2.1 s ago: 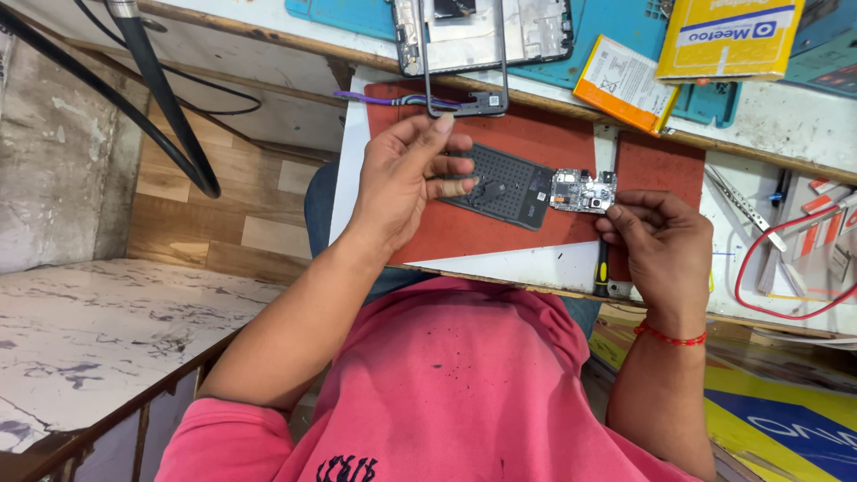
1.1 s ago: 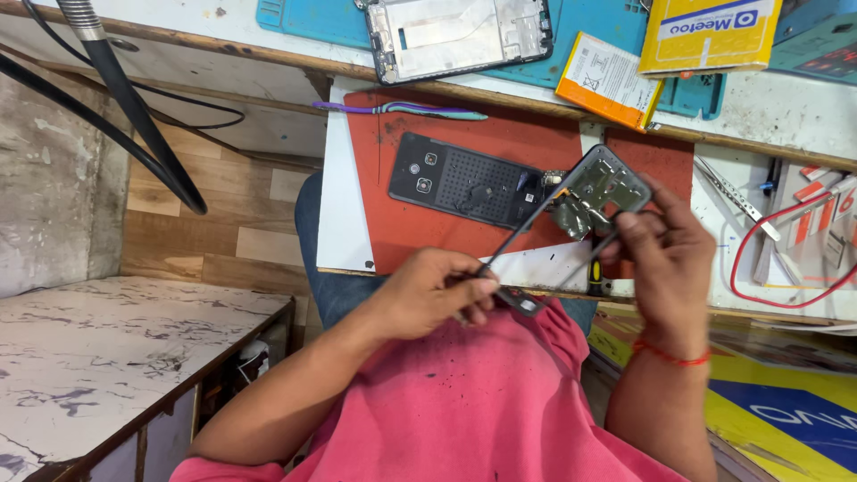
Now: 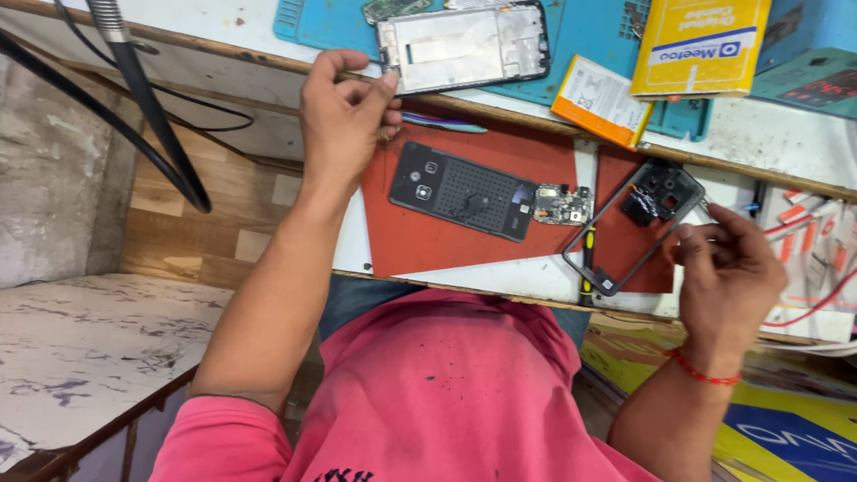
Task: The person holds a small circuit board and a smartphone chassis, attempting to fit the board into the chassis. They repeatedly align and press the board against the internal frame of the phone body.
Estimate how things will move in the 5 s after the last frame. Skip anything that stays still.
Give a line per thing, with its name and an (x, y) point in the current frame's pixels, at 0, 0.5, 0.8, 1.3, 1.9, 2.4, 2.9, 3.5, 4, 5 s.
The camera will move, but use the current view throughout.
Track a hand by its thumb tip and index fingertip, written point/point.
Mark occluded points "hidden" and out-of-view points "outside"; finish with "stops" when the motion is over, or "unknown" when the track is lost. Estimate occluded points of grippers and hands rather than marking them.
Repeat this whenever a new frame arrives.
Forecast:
silver smartphone chassis with black rim: (463, 48) (461, 78) (527, 135) (505, 167) (471, 129) (427, 153) (432, 154) (447, 163) (446, 162) (466, 166)
left hand: (392, 74)/(369, 59) (391, 112)/(396, 102) (432, 185)/(440, 169) (456, 216)/(468, 208) (458, 221)/(461, 197) (466, 236)/(448, 194) (482, 249)/(460, 203) (491, 252)/(473, 207) (490, 251)/(470, 204) (493, 255)/(478, 203)
right hand: (687, 232)/(703, 217) (581, 244)/(592, 213) (539, 225)/(535, 187) (518, 207)/(500, 196) (512, 237)/(511, 230) (538, 248)/(560, 259) (527, 251)/(514, 238) (534, 245)/(527, 229) (531, 247)/(525, 234) (517, 243)/(521, 234)

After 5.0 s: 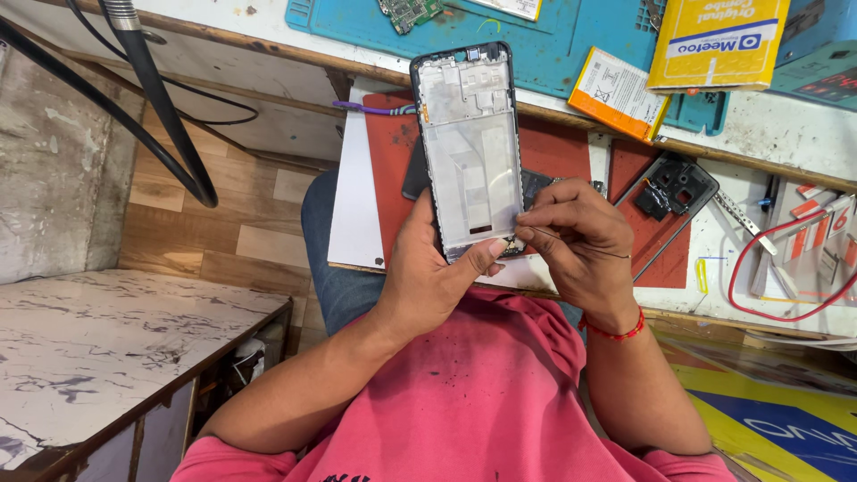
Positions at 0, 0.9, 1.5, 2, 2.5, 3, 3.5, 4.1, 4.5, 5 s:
silver smartphone chassis with black rim: (469, 151) (461, 147) (474, 158) (470, 172) (466, 183) (476, 195) (443, 203) (460, 216) (473, 223) (478, 230)
small black circuit board: (583, 194) (583, 194) (583, 194) (583, 194) (583, 194) (583, 194) (586, 198) (575, 214) (577, 174) (506, 175)
left hand: (497, 241)/(481, 189) (501, 242)/(471, 185) (499, 251)/(477, 196) (500, 252)/(473, 198) (498, 258)/(472, 213) (505, 271)/(477, 218) (445, 219)/(446, 190) (453, 221)/(462, 203) (465, 229)/(475, 210) (471, 231)/(475, 218)
right hand: (520, 231)/(525, 220) (529, 235)/(524, 226) (516, 239)/(533, 197) (516, 206)/(511, 197) (510, 191)/(509, 194) (520, 186)/(511, 190) (600, 216)/(623, 176) (606, 221)/(613, 215) (606, 191)/(624, 163) (541, 189)/(549, 168)

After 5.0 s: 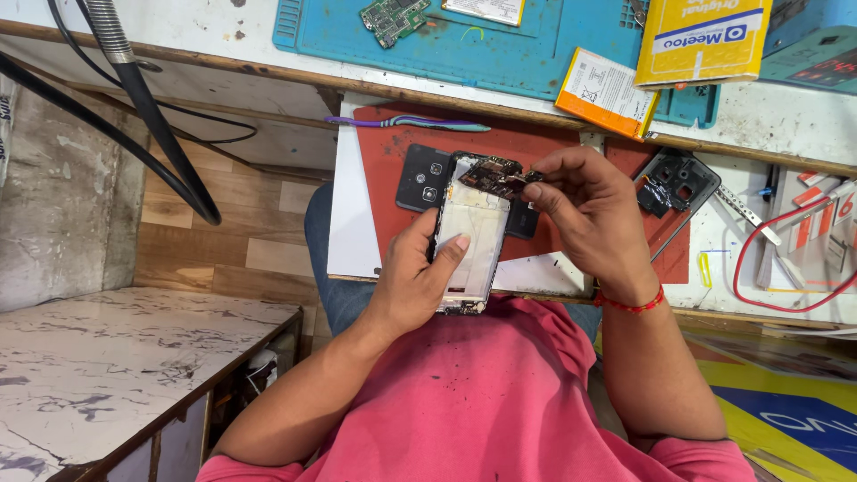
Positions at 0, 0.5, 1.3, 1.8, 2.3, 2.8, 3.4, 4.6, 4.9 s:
silver smartphone chassis with black rim: (473, 234) (471, 235) (474, 236) (476, 240) (479, 240) (479, 240) (479, 242) (493, 284) (492, 280)
small black circuit board: (499, 178) (519, 192) (504, 186) (488, 188) (491, 189) (491, 191) (487, 190) (506, 235) (503, 237)
left hand: (466, 236)/(470, 223) (467, 238)/(468, 223) (468, 238)/(471, 225) (469, 243)/(474, 225) (473, 244)/(479, 224) (475, 245)/(476, 226) (476, 247)/(482, 228) (475, 244)/(493, 245) (472, 240)/(484, 236)
right hand: (534, 190)/(541, 170) (551, 198)/(559, 179) (538, 194)/(543, 174) (523, 192)/(520, 170) (526, 192)/(523, 168) (522, 190)/(528, 175) (518, 189)/(531, 171) (520, 264)/(535, 211) (515, 265)/(530, 208)

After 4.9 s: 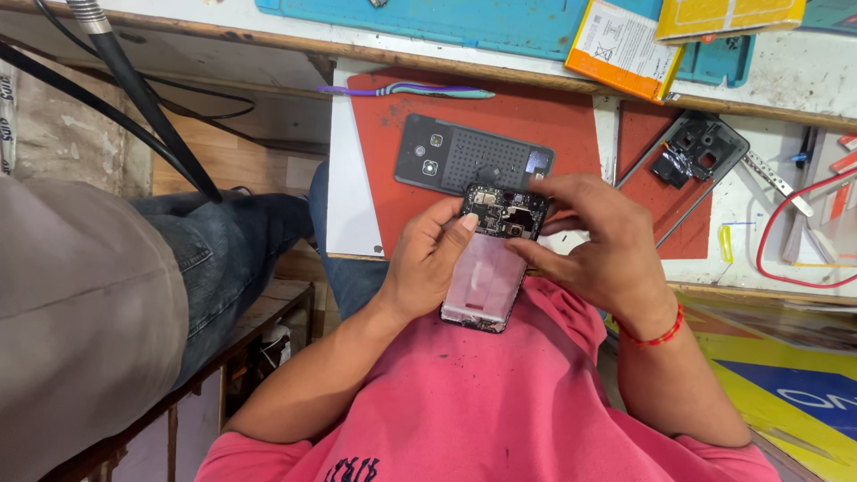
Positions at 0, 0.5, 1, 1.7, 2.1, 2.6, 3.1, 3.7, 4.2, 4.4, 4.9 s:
left hand: (473, 217)/(486, 213) (481, 224)/(497, 217) (496, 224)/(502, 223) (476, 214)/(481, 215) (477, 211)/(482, 212) (481, 217)/(491, 210) (467, 226)/(470, 215) (469, 225)/(473, 214) (466, 220)/(472, 210) (464, 219)/(469, 209) (472, 219)/(479, 209)
right hand: (517, 242)/(533, 182) (539, 223)/(532, 202) (526, 211)/(519, 211) (532, 236)/(521, 185) (523, 242)/(525, 180) (507, 227)/(511, 186) (503, 229)/(509, 183) (493, 231)/(507, 183) (501, 236)/(527, 164) (529, 212)/(529, 172) (529, 222)/(532, 183)

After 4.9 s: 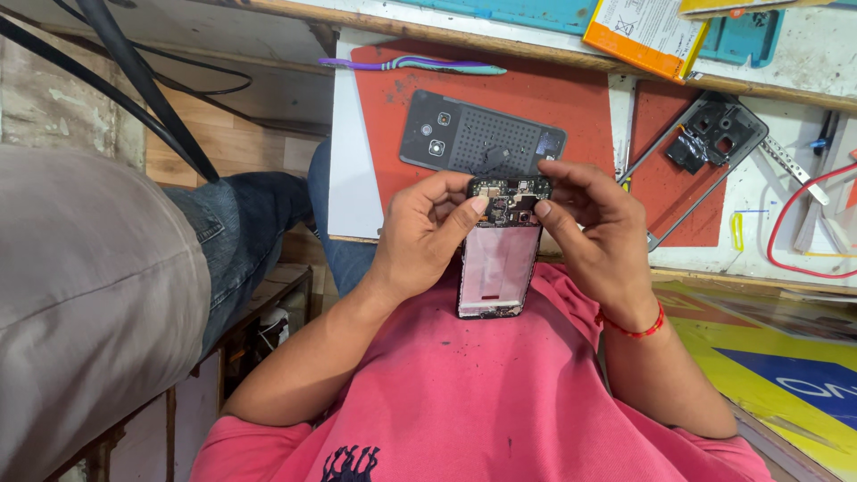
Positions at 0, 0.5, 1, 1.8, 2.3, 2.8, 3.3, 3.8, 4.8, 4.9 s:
left hand: (480, 204)/(487, 194) (478, 199)/(491, 193) (480, 198)/(491, 195) (469, 196)/(484, 192) (466, 192)/(481, 193) (467, 192)/(482, 193) (465, 191)/(481, 190) (465, 190)/(480, 191) (463, 198)/(483, 187) (463, 198)/(483, 187)
right hand: (539, 208)/(543, 167) (517, 226)/(524, 177) (520, 223)/(521, 180) (505, 216)/(531, 202) (506, 219)/(529, 205) (512, 220)/(519, 200) (519, 219)/(521, 198) (521, 217)/(522, 199) (518, 224)/(513, 200) (518, 224)/(515, 199)

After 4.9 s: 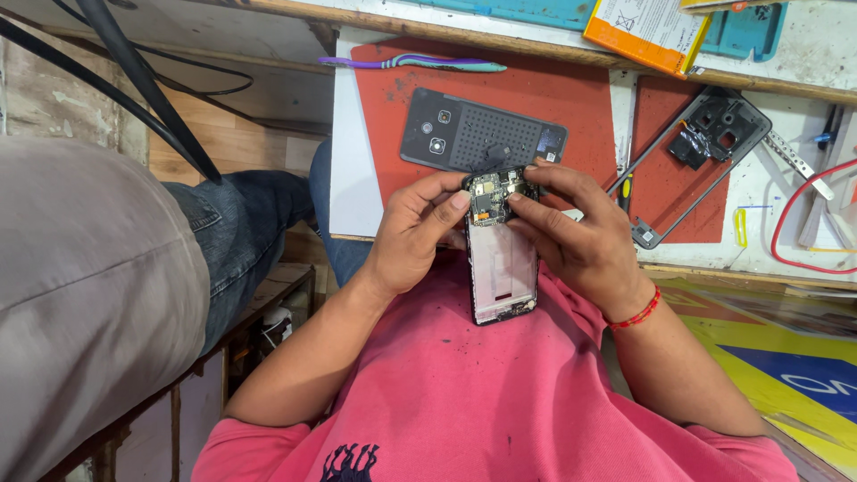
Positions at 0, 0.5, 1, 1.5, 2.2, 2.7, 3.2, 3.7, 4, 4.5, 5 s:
silver smartphone chassis with black rim: (503, 245) (506, 245) (510, 251) (478, 225) (467, 202) (480, 232) (485, 243) stops
small black circuit board: (502, 195) (507, 197) (512, 204) (461, 172) (455, 147) (472, 183) (483, 194) (486, 198) (486, 199) (469, 194) (476, 198)
left hand: (461, 196)/(481, 185) (471, 202)/(487, 191) (478, 206)/(490, 196) (470, 180)/(470, 168) (464, 158)/(465, 142) (481, 194)/(480, 176) (491, 208)/(487, 190) (494, 211)/(490, 192) (496, 213)/(492, 195) (482, 205)/(473, 192) (488, 212)/(479, 199)
right hand: (516, 222)/(513, 197) (518, 225)/(518, 199) (547, 201)/(539, 181) (597, 176)/(601, 137) (525, 243)/(518, 218) (527, 219)/(521, 196) (536, 220)/(532, 201) (536, 216)/(529, 202) (535, 219)/(531, 206) (549, 204)/(535, 197) (536, 200)/(526, 200)

